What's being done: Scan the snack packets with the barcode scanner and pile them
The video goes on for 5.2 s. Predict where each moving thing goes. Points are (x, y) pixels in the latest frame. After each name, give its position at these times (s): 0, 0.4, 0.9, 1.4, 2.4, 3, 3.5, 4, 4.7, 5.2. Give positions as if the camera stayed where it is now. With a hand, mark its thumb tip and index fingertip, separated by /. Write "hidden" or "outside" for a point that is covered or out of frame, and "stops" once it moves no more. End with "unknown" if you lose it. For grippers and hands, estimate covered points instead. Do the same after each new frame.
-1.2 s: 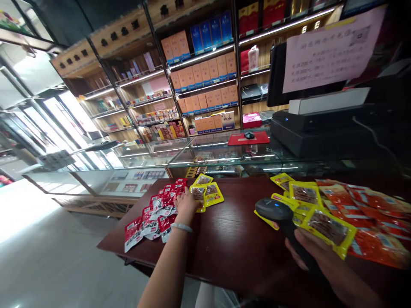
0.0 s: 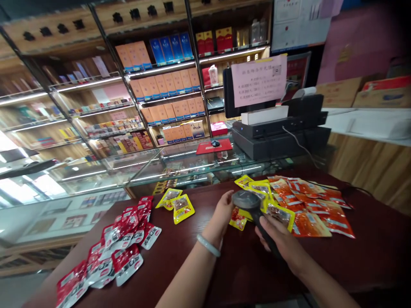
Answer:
black barcode scanner: (256, 210) (244, 217) (244, 216) (255, 211) (248, 216) (236, 217) (251, 212) (271, 209) (189, 233) (177, 236)
yellow snack packet: (182, 208) (185, 206) hidden hidden (255, 194) (255, 194) (255, 194) hidden hidden hidden
yellow snack packet: (170, 198) (170, 198) (170, 198) (170, 198) (169, 197) (198, 205) (221, 200) (249, 186) (255, 196) (255, 196)
left hand: (239, 200)/(235, 192) (191, 208)/(179, 200) unknown
right hand: (259, 217)/(259, 227) (249, 222)/(249, 233) (248, 221)/(247, 232) (259, 215)/(259, 227) (253, 222)/(252, 232) (240, 221)/(241, 232) (256, 216)/(252, 224) (275, 218)/(274, 225) (191, 236)/(195, 248) (178, 238)/(184, 248)

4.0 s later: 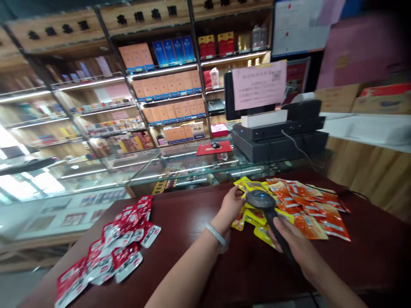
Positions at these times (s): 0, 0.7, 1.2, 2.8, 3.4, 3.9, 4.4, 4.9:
black barcode scanner: (268, 210) (189, 232) (177, 234) (202, 203) (199, 209) (204, 201) (206, 197) (202, 205)
yellow snack packet: (248, 187) (254, 198) stops
red and white snack packet: hidden hidden (101, 236) (216, 195) stops
red and white snack packet: (150, 234) (150, 234) (150, 234) (150, 234) (178, 226) (186, 209) (200, 209) (206, 215)
red and white snack packet: hidden hidden hidden hidden (156, 228) (156, 228) (156, 228) (169, 222)
left hand: (250, 198)/(245, 188) (152, 241)/(153, 231) (128, 232)/(120, 225) unknown
right hand: (272, 218)/(271, 226) (190, 235)/(194, 246) (178, 235)/(183, 246) (204, 205)/(208, 213) (201, 211)/(206, 219) (205, 203)/(210, 211) (207, 200)/(212, 209) (204, 207)/(208, 215)

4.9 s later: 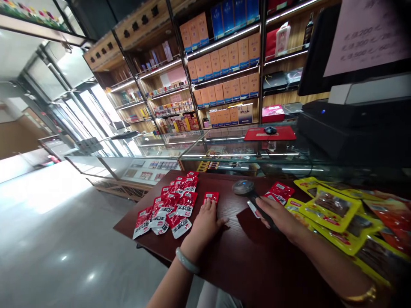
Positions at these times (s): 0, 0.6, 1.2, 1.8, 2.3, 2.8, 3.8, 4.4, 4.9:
black barcode scanner: (251, 195) (249, 199) (254, 194) (243, 207) (228, 217) (251, 211) (244, 213) (276, 209) (255, 206)
red and white snack packet: (211, 200) (223, 202) (245, 203) hidden hidden hidden hidden hidden hidden
red and white snack packet: (180, 225) (180, 225) (180, 225) (181, 225) (190, 222) (243, 191) hidden hidden hidden
red and white snack packet: hidden hidden hidden hidden (195, 207) (195, 207) (215, 210) (247, 205) (250, 211)
left hand: (224, 218)/(215, 200) (220, 210)/(213, 203) (245, 205)/(241, 192) (185, 224)/(167, 220) (189, 227)/(182, 212) (238, 204)/(237, 195) (217, 218)/(210, 198) (246, 209)/(240, 210) (230, 194)/(226, 185)
right hand: (255, 198)/(257, 209) (254, 201)/(256, 212) (259, 197)/(261, 208) (248, 210)/(250, 219) (231, 222)/(229, 228) (256, 217)/(251, 219) (247, 217)/(252, 230) (279, 215)/(275, 222) (259, 212)/(260, 220)

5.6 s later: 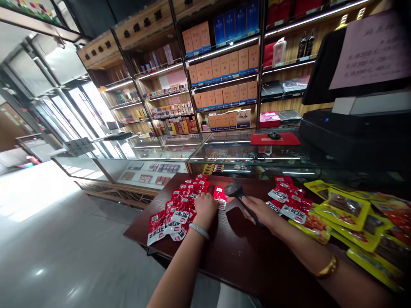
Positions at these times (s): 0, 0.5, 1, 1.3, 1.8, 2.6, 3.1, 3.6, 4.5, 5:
black barcode scanner: (240, 197) (248, 195) (264, 194) (256, 199) (258, 204) (259, 205) (264, 206) (278, 200) (272, 201) (285, 202)
red and white snack packet: (220, 198) (229, 199) (249, 188) (266, 192) (266, 192) (266, 192) hidden hidden hidden hidden
red and white snack packet: hidden hidden hidden hidden (222, 200) (225, 206) (240, 209) (272, 208) (277, 209) (280, 209)
red and white snack packet: hidden hidden hidden hidden hidden (215, 190) (215, 190) (215, 190) (243, 205) (254, 201)
left hand: (220, 201)/(210, 198) (224, 203)/(218, 199) (244, 195)/(237, 185) (217, 204)/(203, 192) (226, 205)/(222, 193) (227, 207)/(215, 203) (240, 208)/(230, 206) (261, 198)/(259, 189) (239, 207)/(228, 198) (249, 201)/(243, 198)
right hand: (241, 195)/(243, 206) (252, 194)/(248, 201) (269, 198)/(270, 208) (260, 202)/(263, 213) (262, 205)/(263, 214) (262, 207)/(259, 214) (269, 207)/(267, 217) (283, 204)/(280, 213) (278, 205)/(275, 213) (291, 205)/(288, 216)

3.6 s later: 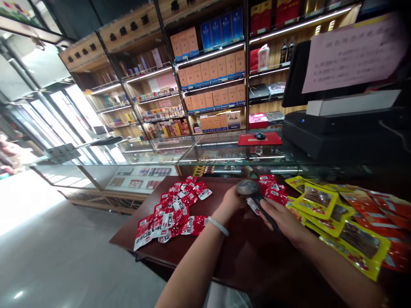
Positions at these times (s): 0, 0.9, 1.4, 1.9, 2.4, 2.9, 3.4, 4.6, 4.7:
black barcode scanner: (256, 197) (251, 198) (262, 198) (264, 200) (252, 205) (265, 205) (265, 203) (266, 203) (270, 203)
red and white snack packet: (202, 191) (229, 204) (238, 199) (242, 188) (242, 188) hidden hidden hidden hidden
red and white snack packet: (194, 225) (194, 225) (194, 225) (194, 225) (212, 210) (241, 198) (241, 191) hidden hidden
red and white snack packet: hidden hidden hidden hidden hidden (189, 200) (189, 200) (245, 202) (257, 206)
left hand: (245, 196)/(243, 188) (226, 206)/(216, 199) (234, 200)/(229, 197) (234, 211)/(234, 202) (211, 215)/(206, 206) (236, 201)/(232, 197) (222, 195)/(220, 186) (246, 196)/(242, 194) (257, 197)/(256, 192)
right hand: (259, 200)/(258, 209) (255, 201)/(255, 210) (266, 200)/(266, 211) (268, 204)/(268, 212) (256, 211)/(257, 220) (268, 208)/(263, 211) (269, 209)/(267, 208) (271, 207)/(264, 210) (274, 206)/(268, 210)

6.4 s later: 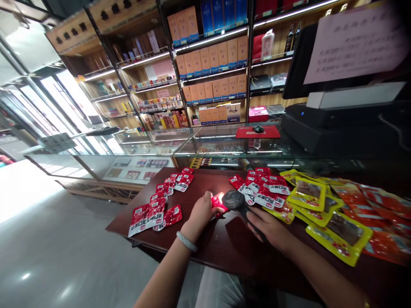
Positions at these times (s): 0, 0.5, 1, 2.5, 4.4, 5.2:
black barcode scanner: (242, 208) (260, 200) (244, 207) (252, 198) (220, 198) (209, 209)
red and white snack packet: (218, 204) (238, 181) hidden hidden hidden hidden
red and white snack packet: (172, 216) (172, 216) (175, 215) (239, 199) hidden hidden
red and white snack packet: hidden (156, 216) (156, 216) (156, 216) hidden (249, 217)
left hand: (221, 209)/(212, 201) (239, 180)/(236, 176) (195, 220)/(181, 208) (243, 194)/(237, 183) unknown
right hand: (246, 212)/(244, 219) (264, 206)/(264, 216) (248, 214)/(245, 213) (257, 204)/(253, 210) (222, 203)/(217, 205) (211, 212)/(212, 221)

